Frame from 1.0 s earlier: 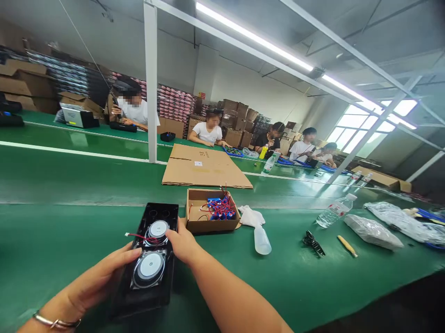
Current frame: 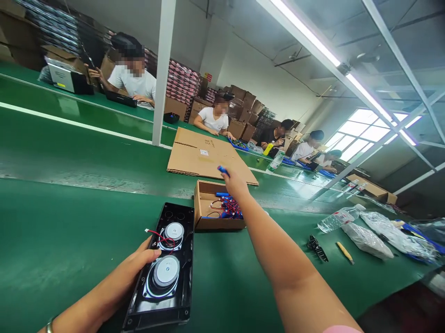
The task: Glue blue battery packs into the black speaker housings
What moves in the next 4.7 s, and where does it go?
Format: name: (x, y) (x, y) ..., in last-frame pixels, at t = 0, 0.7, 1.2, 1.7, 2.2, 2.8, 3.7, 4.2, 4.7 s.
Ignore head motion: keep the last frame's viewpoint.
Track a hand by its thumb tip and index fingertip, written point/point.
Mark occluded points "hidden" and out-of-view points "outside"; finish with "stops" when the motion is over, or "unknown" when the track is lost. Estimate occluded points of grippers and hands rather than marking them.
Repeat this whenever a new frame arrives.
blue battery pack with red wires: (223, 171) (177, 211) (173, 211) (171, 211) stops
translucent plastic glue bottle: (271, 240) (271, 240) (271, 240) (271, 240) (271, 240) (271, 240) (282, 225) (229, 218) (190, 208)
right hand: (224, 174)/(223, 170) (183, 210)/(178, 206) (179, 210)/(173, 205) (181, 209)/(169, 209) (176, 211)/(166, 210) (174, 216)/(166, 209) (277, 231)/(285, 214) (217, 229)/(229, 202) (176, 222)/(189, 196)

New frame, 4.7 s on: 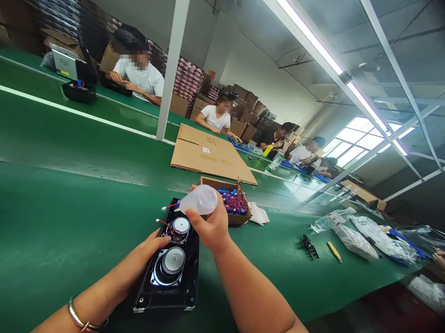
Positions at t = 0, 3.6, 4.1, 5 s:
black speaker housing: (172, 256) hidden hidden (159, 229)
translucent plastic glue bottle: (200, 201) (205, 197) (265, 225) (269, 228)
right hand: (187, 212)/(198, 190) (202, 199)/(209, 187) (266, 224)/(263, 218) (175, 275)/(176, 242)

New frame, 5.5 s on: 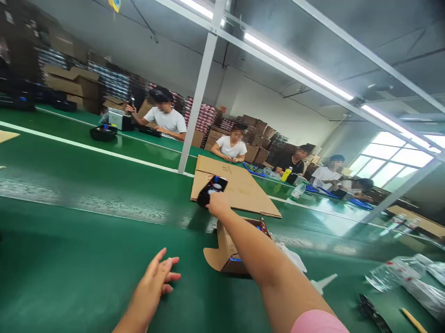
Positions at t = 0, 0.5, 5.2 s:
black speaker housing: (212, 190) (225, 182) (228, 157)
left hand: (172, 257)/(166, 249) (176, 269)/(170, 254) (181, 296)/(189, 276)
right hand: (207, 207)/(212, 200) (215, 196)/(218, 192) unknown

